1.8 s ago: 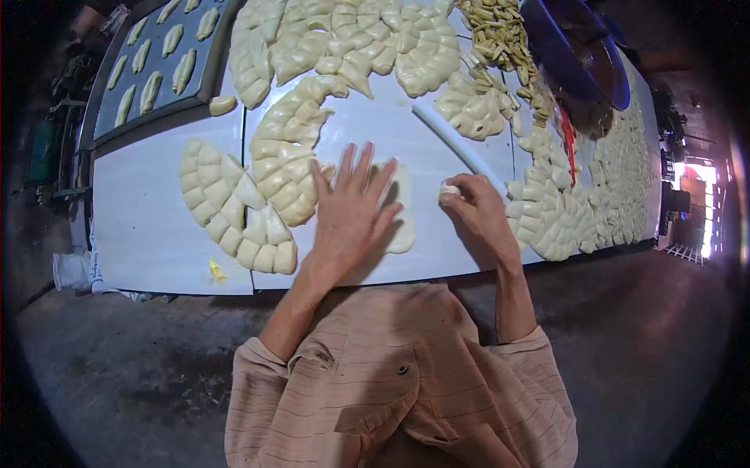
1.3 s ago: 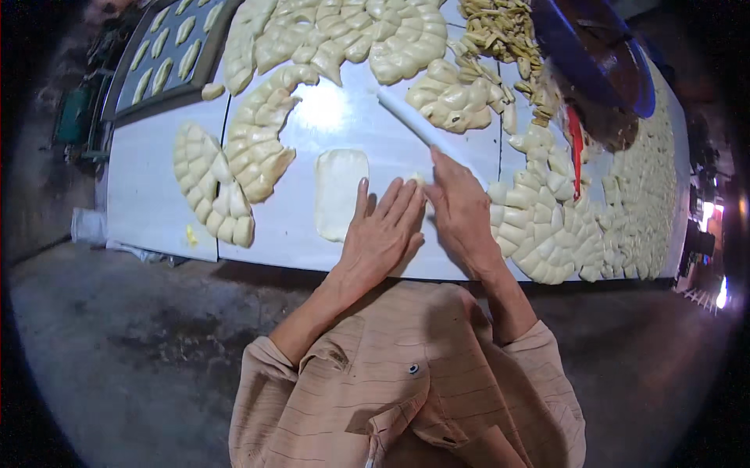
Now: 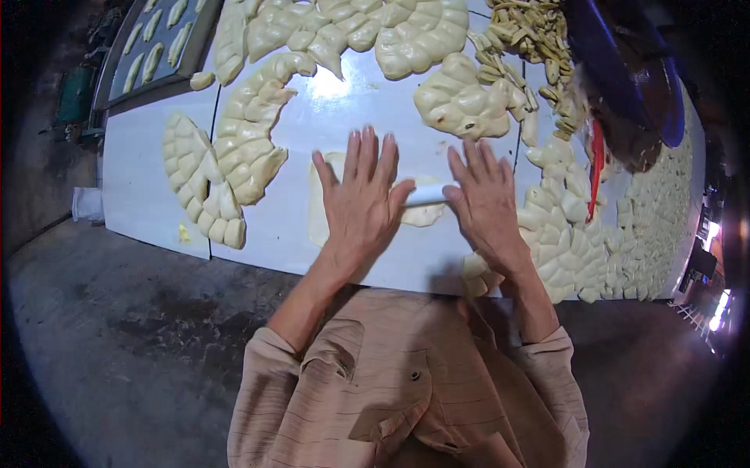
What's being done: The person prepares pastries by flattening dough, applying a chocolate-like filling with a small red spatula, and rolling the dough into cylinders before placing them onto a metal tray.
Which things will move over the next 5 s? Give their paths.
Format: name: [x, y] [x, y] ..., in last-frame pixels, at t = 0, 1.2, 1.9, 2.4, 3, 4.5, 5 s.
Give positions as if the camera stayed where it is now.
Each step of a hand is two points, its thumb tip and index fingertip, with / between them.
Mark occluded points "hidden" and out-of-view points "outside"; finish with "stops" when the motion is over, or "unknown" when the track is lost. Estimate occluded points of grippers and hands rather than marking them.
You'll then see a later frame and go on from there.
white rolling pin: [429, 194] [416, 235] [436, 149] [463, 140] stops
small red spatula: [596, 164] [596, 164] [596, 164] [596, 164] [598, 152] [629, 83] [518, 153]
oval piece of dough: [422, 211] [414, 196] [417, 203] [422, 210] [416, 195] stops
left hand: [408, 181]/[389, 136] [405, 249]/[393, 204] [425, 126]/[409, 77] [425, 200]/[415, 145] [346, 203]/[315, 146] [285, 220]/[247, 198] [321, 223]/[279, 189]
right hand: [447, 187]/[450, 149] [423, 254]/[425, 217] [441, 164]/[448, 120] [430, 187]/[428, 149] [593, 166]/[602, 164] [634, 82]/[627, 82] [533, 153]/[523, 139]

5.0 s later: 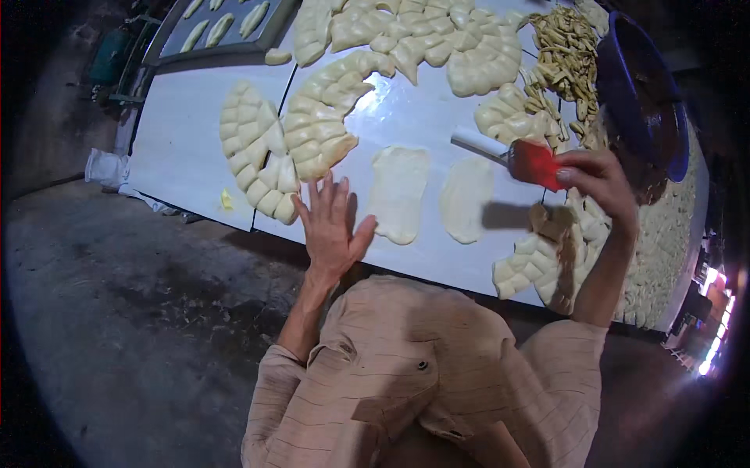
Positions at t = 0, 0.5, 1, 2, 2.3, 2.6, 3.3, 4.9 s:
small red spatula: [551, 172] [427, 213] [432, 227] [666, 133] [629, 112] [642, 124] [654, 156] [521, 228]
left hand: [369, 216]/[339, 176] [376, 234]/[356, 189] [403, 252]/[399, 202] [377, 265]/[372, 235] [374, 263]/[359, 232] [373, 259]/[355, 230] [385, 262]/[376, 232] [449, 268]/[458, 225]
right hand: [561, 174]/[554, 163] [445, 226]/[445, 212] [449, 238]/[459, 233] [664, 139]/[662, 140] [624, 114]/[623, 110] [637, 123]/[634, 121] [651, 145]/[645, 139] [527, 236]/[530, 227]

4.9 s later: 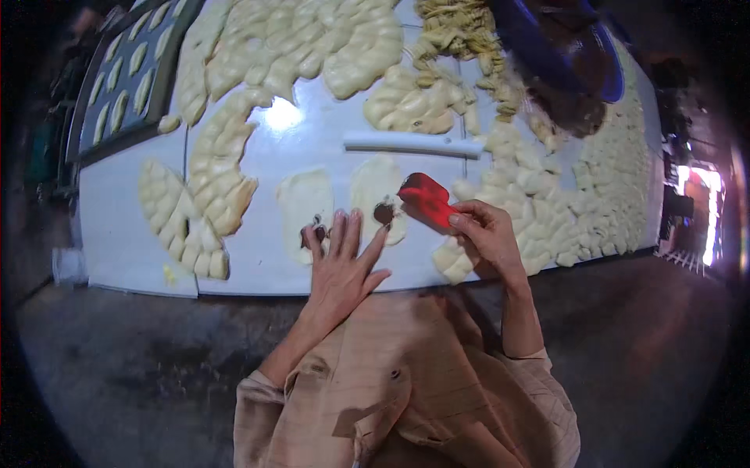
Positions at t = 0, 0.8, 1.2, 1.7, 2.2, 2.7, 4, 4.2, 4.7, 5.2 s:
small red spatula: [441, 211] [595, 100] [532, 113] [531, 139] stops
yellow banana slice: hidden hidden hidden hidden hidden [471, 86] [379, 221] hidden hidden hidden
left hand: [388, 271]/[381, 228] [362, 265]/[362, 241] [359, 264]/[361, 250] [362, 264]/[364, 249] [364, 257]/[365, 244] [365, 253]/[368, 240] [361, 237]/[358, 229] [347, 213]/[343, 204] [364, 222]/[356, 208] [349, 216]/[361, 203]
right hand: [454, 214]/[456, 204] [593, 113]/[595, 104] [526, 113]/[538, 104] [454, 101]/[456, 99] [451, 100]/[456, 99] [467, 86]/[471, 82] [407, 229]/[407, 217] [399, 206]/[396, 198] [392, 219]/[398, 211] [392, 212]/[387, 198]

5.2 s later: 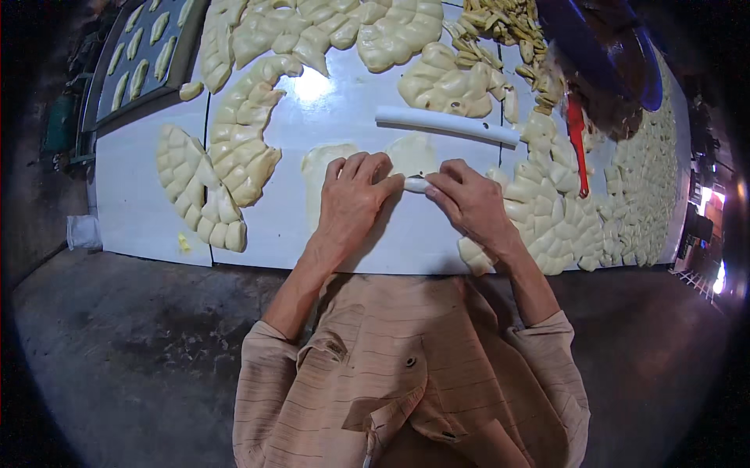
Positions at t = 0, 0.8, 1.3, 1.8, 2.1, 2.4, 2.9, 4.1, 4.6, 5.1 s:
white rolling pin: [450, 124] [492, 97] [520, 110] stops
oval piece of dough: [412, 171] [417, 172] [414, 175] [413, 167] [413, 164] [413, 156] [415, 148] [428, 171] stops
rectangular piece of dough: [316, 180] [316, 180] [316, 180] [316, 180] [316, 180] [316, 180] [316, 180] [316, 180] [328, 199] [323, 200]
left hand: [386, 190]/[400, 178] [388, 198]/[399, 178] [410, 201]/[396, 130] [383, 187]/[392, 176] [388, 184]/[400, 169] [380, 175]/[397, 156] [388, 164]/[405, 141] [405, 176]/[411, 151] [324, 247]/[320, 233] [330, 243]/[334, 232]
right hand: [432, 192]/[428, 176] [499, 136]/[507, 110] [418, 199]/[425, 140] [432, 189]/[434, 174] [432, 189]/[431, 165] [436, 176]/[431, 153] [437, 164]/[431, 138] [446, 180]/[439, 154] [367, 247]/[369, 221] [372, 241]/[376, 233]

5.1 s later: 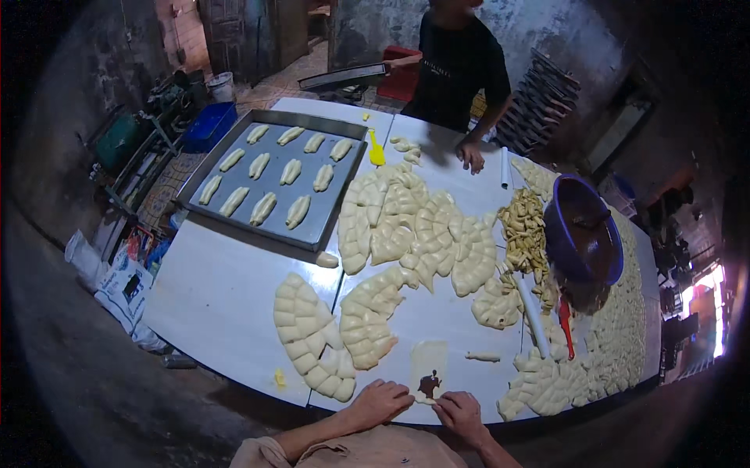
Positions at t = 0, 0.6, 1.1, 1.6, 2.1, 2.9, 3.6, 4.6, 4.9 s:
left hand: [406, 405]/[410, 398] [409, 407]/[413, 401] [416, 409]/[429, 396] [419, 401]/[423, 388] [407, 408]/[412, 401] [400, 409]/[403, 403] stops
right hand: [434, 405]/[438, 400] [432, 409]/[433, 402] [430, 410]/[431, 404] [435, 405]/[436, 397] [441, 412]/[442, 405] [533, 291]/[534, 281] [530, 284]/[531, 279] [503, 262]/[505, 263] [508, 263]/[510, 259]

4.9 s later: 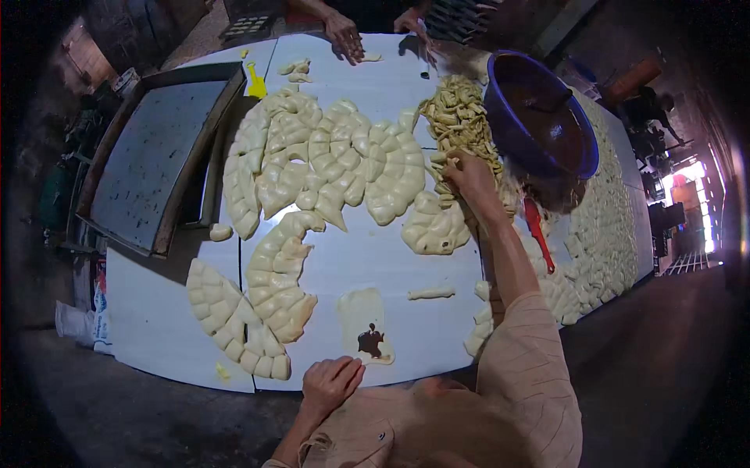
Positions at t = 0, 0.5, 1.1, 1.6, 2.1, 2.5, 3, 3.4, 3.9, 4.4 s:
rectangular piece of dough: [366, 326] [366, 319] [366, 320] [366, 320] [363, 316] [362, 316] [362, 312] [362, 310] [361, 305] [364, 303]
yellow banana slice: [450, 161] [417, 266] [372, 341] [373, 338] hidden hidden hidden hidden hidden hidden
left hand: [359, 367]/[357, 362] [360, 359]/[358, 351] [360, 362]/[359, 355] [357, 361]/[358, 353] [344, 336]/[343, 327] [359, 339]/[354, 329] [349, 337]/[354, 326] [348, 330]/[347, 318] [350, 325]/[350, 310] [369, 322]/[359, 290]
right hand: [446, 165]/[450, 158] [418, 273]/[418, 259] [385, 342]/[382, 329] [391, 359]/[390, 347] [393, 327]/[388, 318] [382, 336]/[385, 325] [385, 333]/[381, 318] [388, 324]/[379, 309] [381, 314]/[374, 298] [373, 314]/[365, 290]

